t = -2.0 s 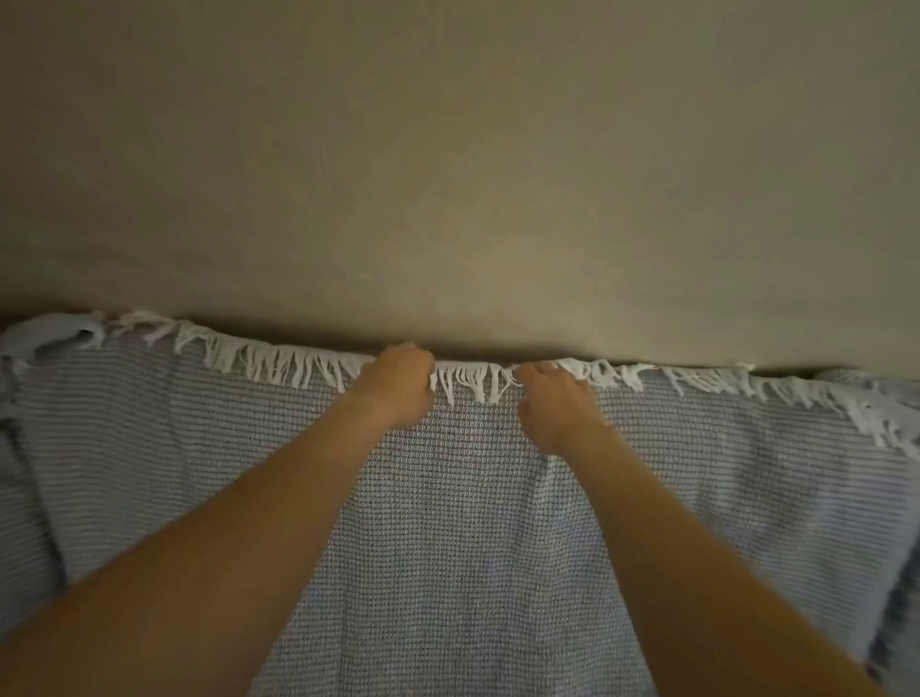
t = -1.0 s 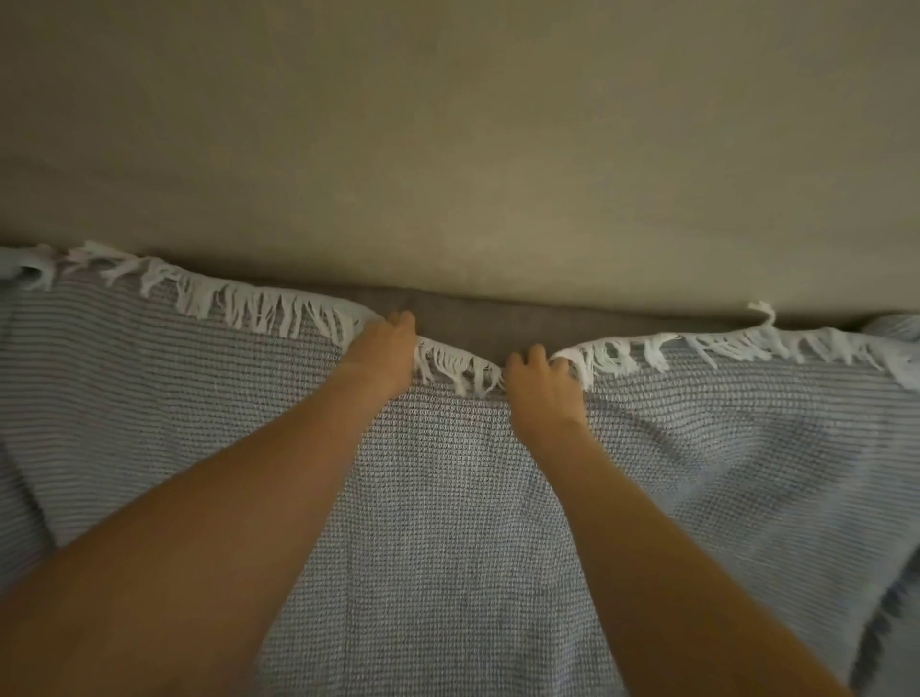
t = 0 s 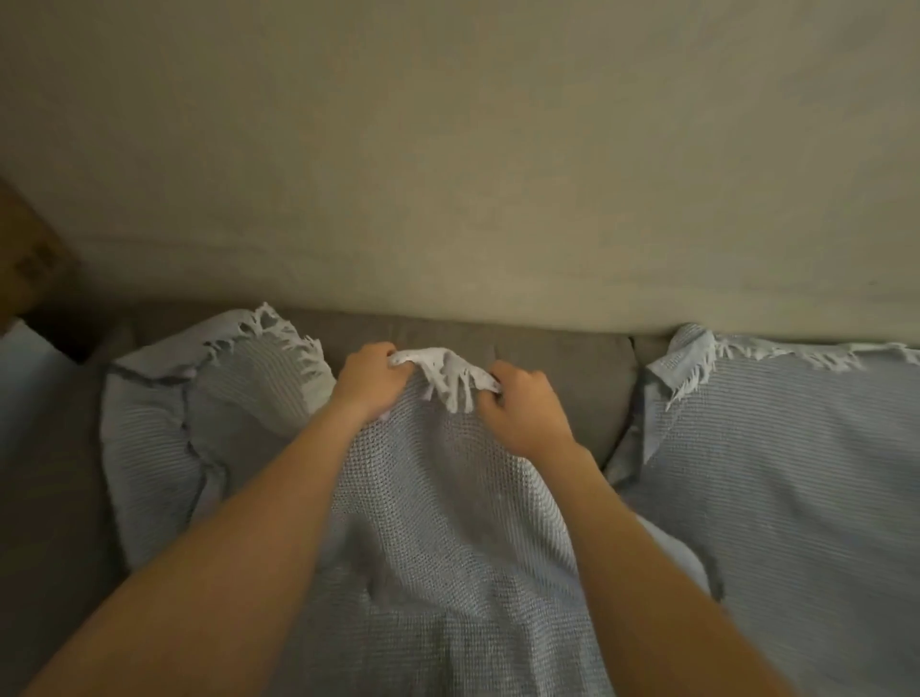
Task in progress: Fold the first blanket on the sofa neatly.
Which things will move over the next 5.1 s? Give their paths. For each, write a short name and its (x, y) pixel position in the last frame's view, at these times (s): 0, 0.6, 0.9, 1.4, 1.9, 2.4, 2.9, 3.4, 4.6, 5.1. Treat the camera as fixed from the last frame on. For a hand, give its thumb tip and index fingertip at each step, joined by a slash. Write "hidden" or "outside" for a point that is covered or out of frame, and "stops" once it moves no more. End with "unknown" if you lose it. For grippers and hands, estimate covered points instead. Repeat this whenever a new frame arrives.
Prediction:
blue-gray fringed blanket: (431, 546) (399, 625) (396, 659) (405, 653) (407, 649) (395, 595) (352, 488) (363, 556) (384, 540) (378, 530)
left hand: (411, 359)/(397, 379) (287, 361)/(319, 383) (279, 361)/(318, 379) (369, 404)/(362, 413) (417, 447)/(431, 375) (349, 342)/(352, 327) (314, 279)/(312, 258) (346, 349)/(342, 359) (390, 418)/(362, 436) (359, 375)/(357, 398)
right hand: (486, 388)/(500, 402) (479, 441)/(492, 464) (489, 543)/(505, 524) (479, 470)/(478, 488) (409, 408)/(431, 425) (448, 484)/(467, 478) (422, 223)/(398, 203) (433, 375)/(440, 353) (433, 322)/(446, 355) (501, 409)/(515, 404)

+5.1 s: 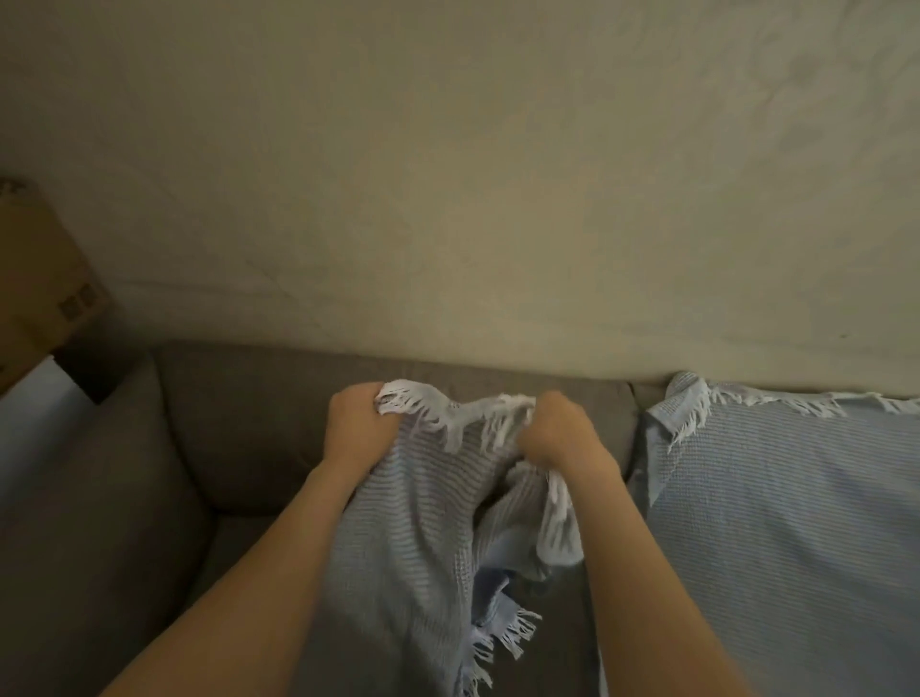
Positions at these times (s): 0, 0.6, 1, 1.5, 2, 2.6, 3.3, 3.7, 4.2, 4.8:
blue-gray fringed blanket: (417, 546) (425, 569) (435, 575) (447, 545) (431, 551) (439, 538) (406, 486) (439, 394) (439, 506) (437, 583)
left hand: (399, 401)/(397, 422) (462, 417)/(414, 428) (439, 426)/(444, 420) (420, 422)/(414, 424) (429, 383)/(431, 381) (387, 458)/(373, 458) (323, 306)/(331, 284) (361, 220)/(359, 205) (370, 345)/(345, 363) (444, 468)/(435, 474)
right hand: (529, 433)/(542, 428) (468, 403)/(456, 405) (448, 402)/(439, 398) (497, 345)/(494, 344) (431, 423)/(460, 328) (462, 388)/(459, 407) (513, 315)/(492, 305) (498, 161)/(479, 146) (504, 387)/(509, 377) (434, 474)/(430, 455)

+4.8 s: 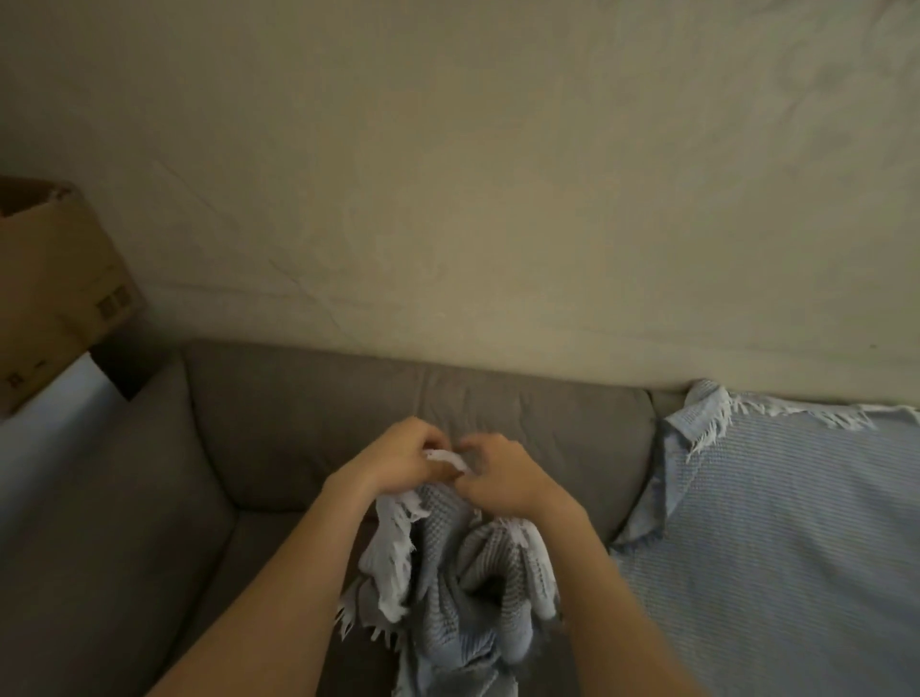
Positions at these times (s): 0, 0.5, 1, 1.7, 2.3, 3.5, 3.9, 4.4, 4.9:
blue-gray fringed blanket: (453, 582) (464, 545) (460, 546) (469, 592) (470, 576) (463, 601) (464, 582) (465, 581) (472, 596)
left hand: (461, 469)/(452, 475) (396, 482)/(405, 484) (355, 401)/(360, 423) (470, 471)/(501, 457) (420, 418)/(429, 425) (452, 477)/(459, 480) (449, 455)/(454, 452) (449, 430)/(468, 431) (472, 449)/(493, 455)
right hand: (451, 475)/(447, 456) (485, 386)/(507, 426) (535, 464)/(556, 463) (485, 457)/(473, 456) (527, 472)/(541, 478) (496, 474)/(509, 498) (546, 454)/(553, 477) (511, 472)/(525, 475) (507, 476)/(498, 443)

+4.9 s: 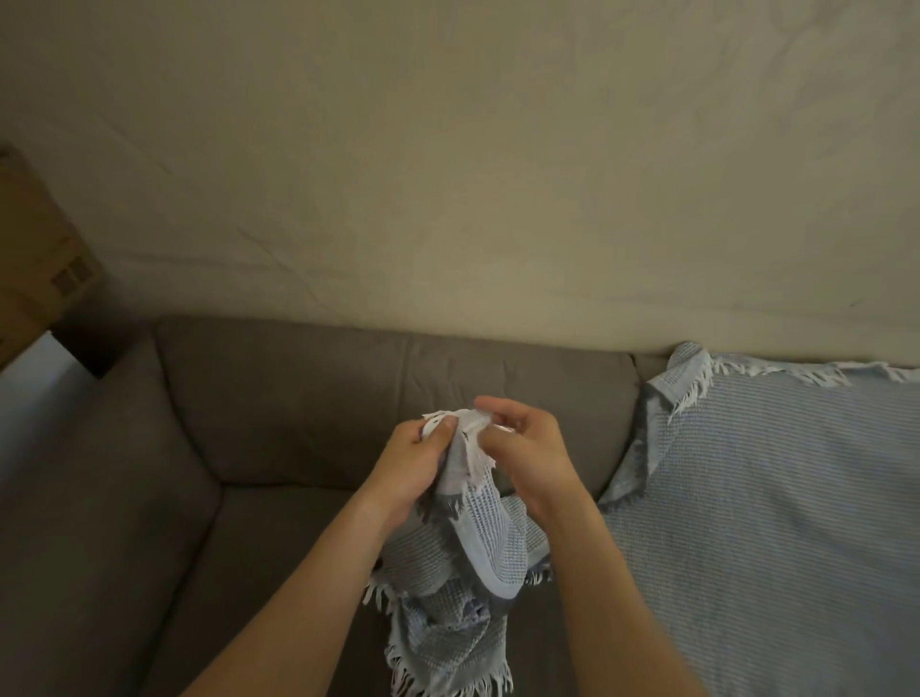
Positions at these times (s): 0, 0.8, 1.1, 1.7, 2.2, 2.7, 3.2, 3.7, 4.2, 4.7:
blue-gray fringed blanket: (453, 560) (445, 563) (444, 563) (434, 545) (433, 546) (432, 552) (431, 554) (428, 545) (432, 540) (426, 470)
left hand: (450, 416)/(473, 422) (431, 423)/(458, 428) (415, 411)/(442, 410) (411, 414)/(423, 399) (410, 400)/(440, 398) (428, 413)/(449, 407) (401, 394)/(439, 402) (404, 380)/(439, 403) (419, 382)/(435, 389) (404, 236)/(420, 250)
right hand: (487, 442)/(478, 409) (466, 434)/(441, 428) (461, 424)/(458, 429) (427, 383)/(425, 410) (423, 401)/(439, 407) (433, 387)/(445, 399) (430, 390)/(438, 403) (431, 391)/(441, 400) (450, 382)/(463, 361) (476, 363)/(470, 358)

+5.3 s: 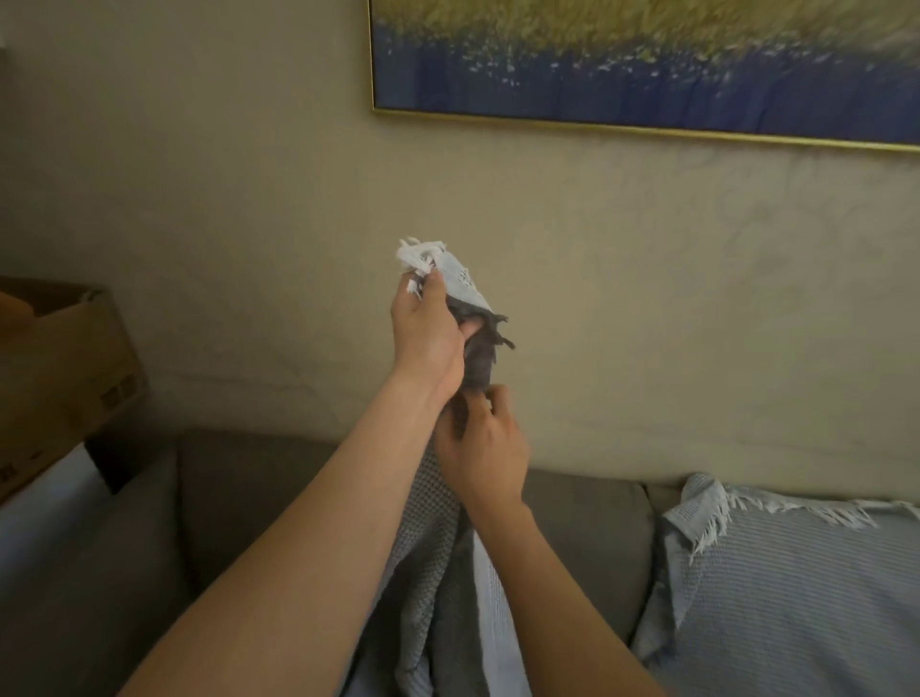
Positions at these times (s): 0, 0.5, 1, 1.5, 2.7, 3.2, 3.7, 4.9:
blue-gray fringed blanket: (438, 553) (433, 551) (446, 560) (448, 556) (479, 497) (453, 533) (456, 591) (458, 595)
left hand: (438, 276)/(449, 263) (417, 307)/(428, 295) (413, 339)/(428, 329) (424, 311)/(436, 301) (380, 296)/(358, 280) (374, 358)/(349, 315) (394, 465)/(378, 423) (445, 412)/(469, 405)
right hand: (447, 410)/(459, 397) (468, 431)/(472, 457) (483, 468)/(474, 464) (466, 482)/(490, 499) (519, 344)/(507, 346) (513, 415)/(529, 445) (471, 456)/(461, 443) (498, 509)/(494, 520)

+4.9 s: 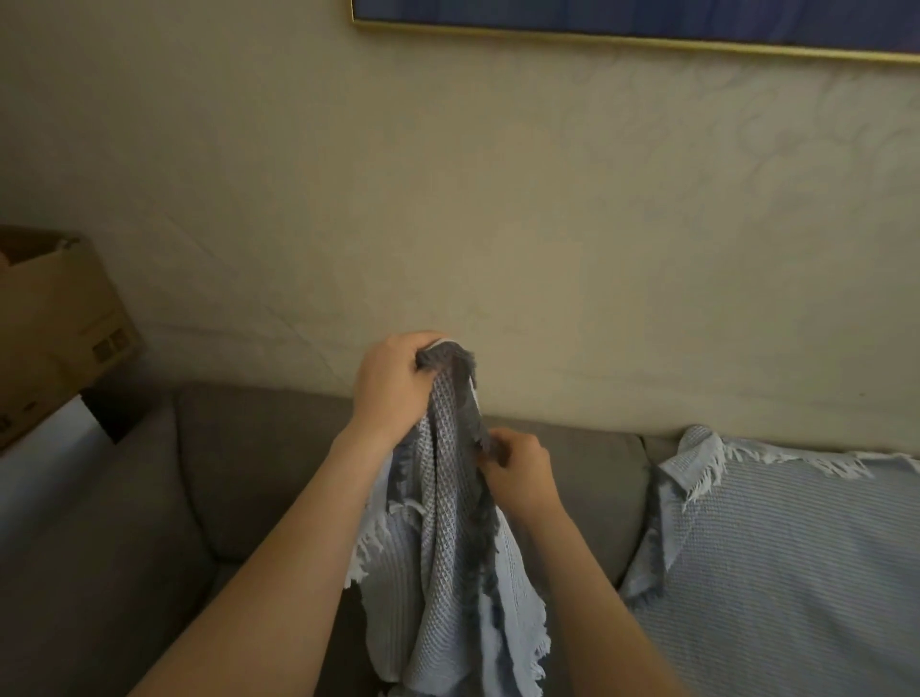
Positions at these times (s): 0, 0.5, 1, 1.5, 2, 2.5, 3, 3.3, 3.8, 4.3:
blue-gray fringed blanket: (446, 539) (429, 509) (424, 517) (425, 516) (428, 517) (434, 520) (458, 459) (450, 470) (437, 495) (441, 509)
left hand: (433, 357)/(458, 350) (396, 314)/(424, 287) (393, 319)/(425, 294) (388, 333)/(422, 309) (397, 332)/(429, 307) (417, 328)/(443, 310) (364, 293)/(373, 290) (320, 283)/(331, 271) (351, 371)/(368, 340) (422, 354)/(397, 347)
right hand: (489, 456)/(484, 467) (498, 407)/(492, 398) (450, 429)/(481, 451) (472, 439)/(500, 461) (469, 442)/(491, 415) (474, 441)/(487, 458) (550, 271)/(546, 244) (496, 326)/(500, 341) (488, 353)/(477, 338) (467, 363)/(496, 389)

